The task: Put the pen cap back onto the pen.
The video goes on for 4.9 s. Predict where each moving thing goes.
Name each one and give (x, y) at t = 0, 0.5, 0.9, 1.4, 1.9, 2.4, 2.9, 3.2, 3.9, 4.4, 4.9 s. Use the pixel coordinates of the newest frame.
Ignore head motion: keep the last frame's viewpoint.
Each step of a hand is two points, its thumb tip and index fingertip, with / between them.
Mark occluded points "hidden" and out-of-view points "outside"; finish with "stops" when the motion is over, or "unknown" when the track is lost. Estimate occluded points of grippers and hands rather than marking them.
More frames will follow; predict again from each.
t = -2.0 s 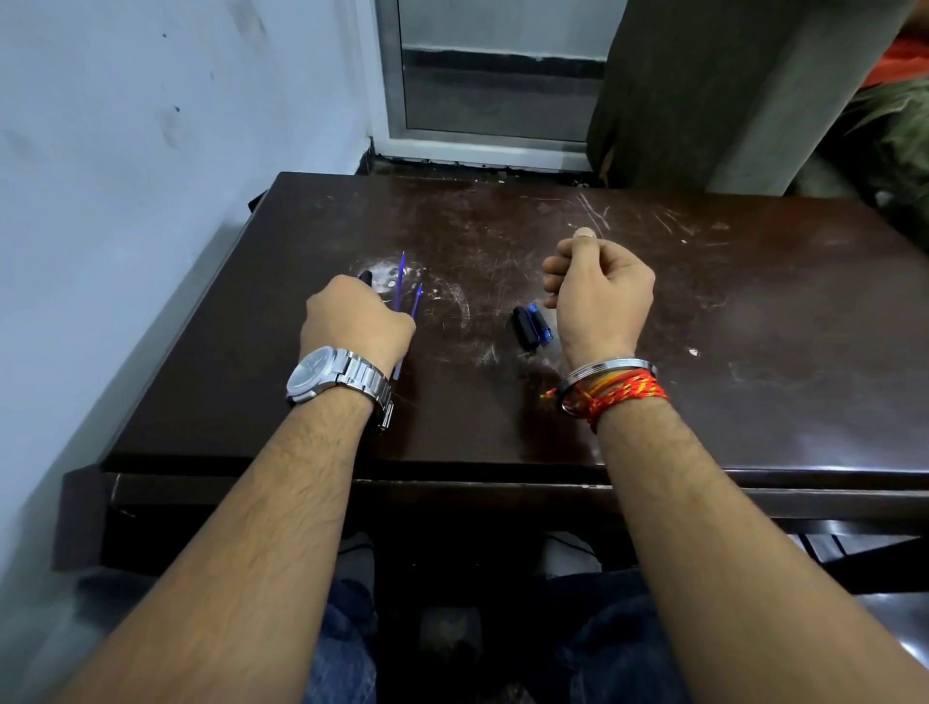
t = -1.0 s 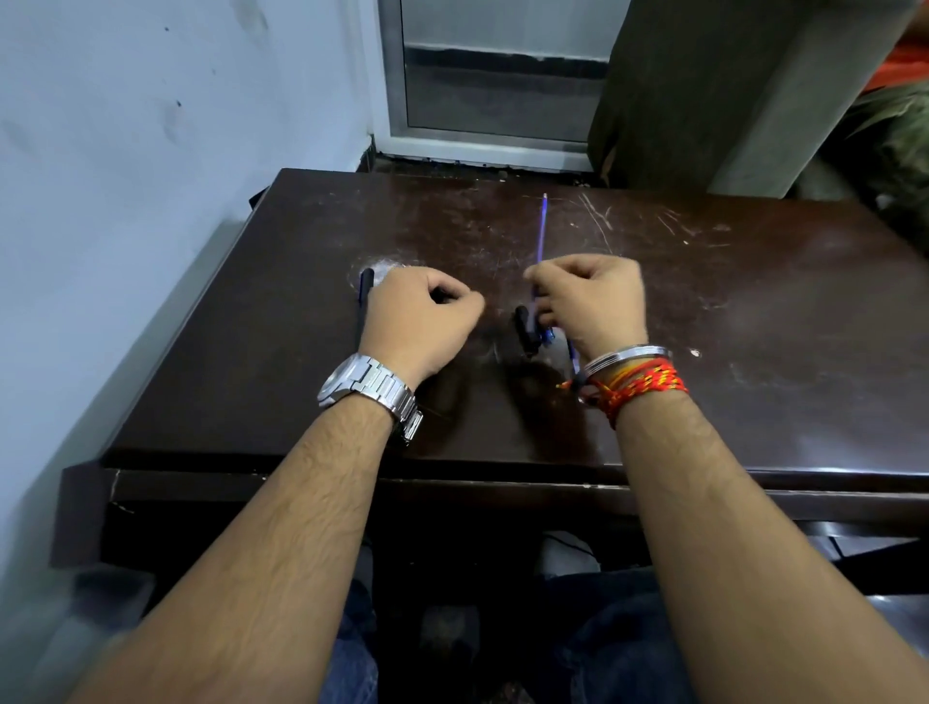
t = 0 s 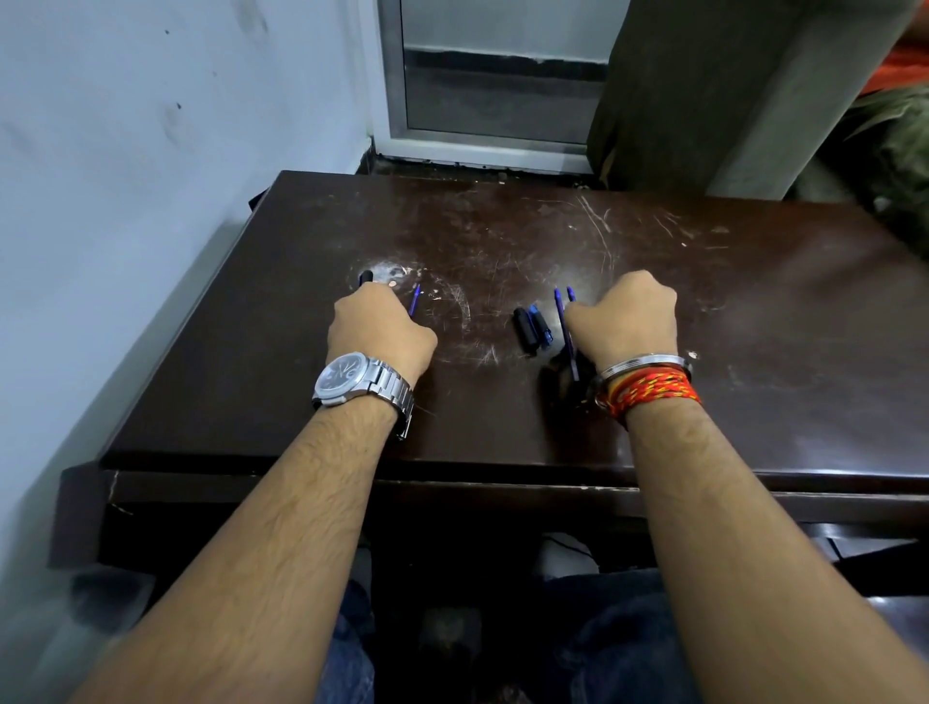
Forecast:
blue ink refill: (415, 302) (482, 282) (540, 237) (526, 236) (487, 243) (436, 238) (443, 244) (447, 246) (507, 267) (505, 266) (494, 273)
black pen barrel: hidden (452, 308) (455, 303) (458, 304) (457, 298) (432, 267) (440, 271) (447, 283) (489, 305) (485, 305) (481, 299)
black pen grip with blue tip: (541, 327) (541, 327) (541, 327) hidden hidden hidden hidden (546, 310) (549, 205) (548, 204) (510, 236)
left hand: (408, 335)/(397, 333) (458, 306)/(450, 332) (477, 306)/(495, 312) (471, 312)/(493, 307) (475, 305)/(491, 290) (449, 243)/(456, 254) (449, 281)/(458, 270) (460, 283)/(461, 267) (510, 321)/(505, 292) (508, 319)/(502, 293) (502, 314)/(500, 285)
right hand: (583, 304)/(605, 317) (468, 294)/(471, 320) (545, 223)/(531, 231) (528, 225)/(519, 229) (466, 260)/(466, 262) (519, 325)/(524, 321) (542, 300)/(549, 313) (537, 309)/(557, 318) (532, 227)/(531, 218) (532, 230)/(531, 218) (503, 258)/(500, 253)

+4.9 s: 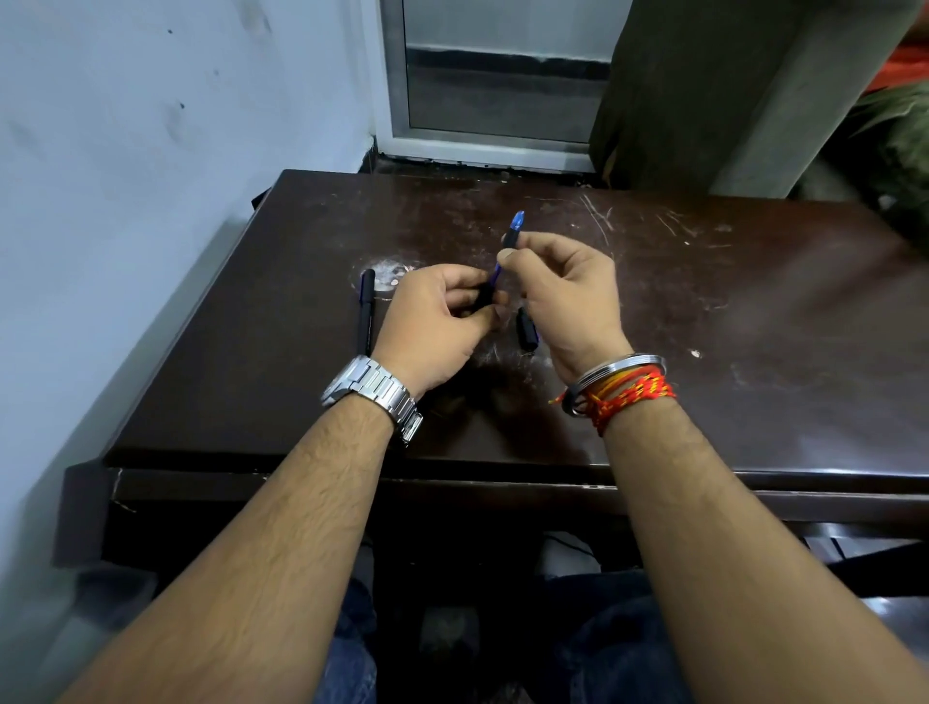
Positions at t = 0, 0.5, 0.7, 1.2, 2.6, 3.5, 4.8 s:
black pen barrel: (483, 298) (474, 295) (473, 298) (476, 296) (480, 301) (477, 312) (500, 319)
black pen grip with blue tip: (512, 234) (487, 247) (493, 247) (489, 246) (491, 241) (489, 243) (508, 280)
black pen cap: (525, 331) hidden hidden hidden hidden hidden (535, 232)
left hand: (503, 312)/(502, 283) (495, 308)/(494, 269) (494, 310)/(491, 275) (504, 312)/(500, 270) (488, 294)/(466, 253) (491, 313)/(482, 273) (518, 342)/(517, 311)
right hand: (505, 256)/(502, 252) (475, 272)/(485, 264) (469, 274)/(498, 263) (475, 265)/(485, 255) (480, 263)/(480, 249) (479, 262)/(483, 252) (538, 233)/(555, 204)

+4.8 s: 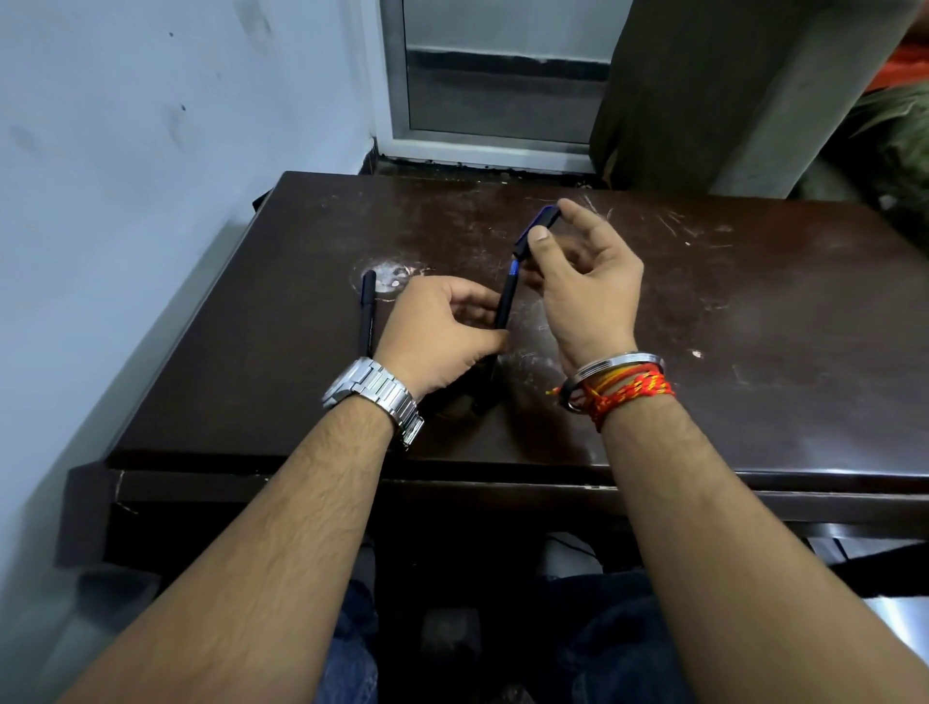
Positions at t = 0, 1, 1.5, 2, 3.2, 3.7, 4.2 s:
black pen barrel: (501, 319) (483, 312) (488, 307) (434, 315) (410, 312) stops
black pen cap: (536, 232) (508, 251) (505, 252) (447, 280) (413, 286) stops
black capped pen: (367, 311) (367, 311) (367, 311) (367, 311) (367, 311) (366, 279) (373, 279)
left hand: (520, 343)/(518, 312) (493, 333)/(484, 323) (495, 337)/(472, 278) (434, 325)/(414, 325) (429, 326)/(384, 315) (427, 327)/(388, 325) (426, 324)/(392, 329)
right hand: (539, 233)/(556, 204) (477, 301)/(514, 215) (475, 321)/(506, 219) (477, 285)/(529, 233) (573, 321)/(576, 321) (560, 304)/(571, 315) (540, 299)/(546, 301)

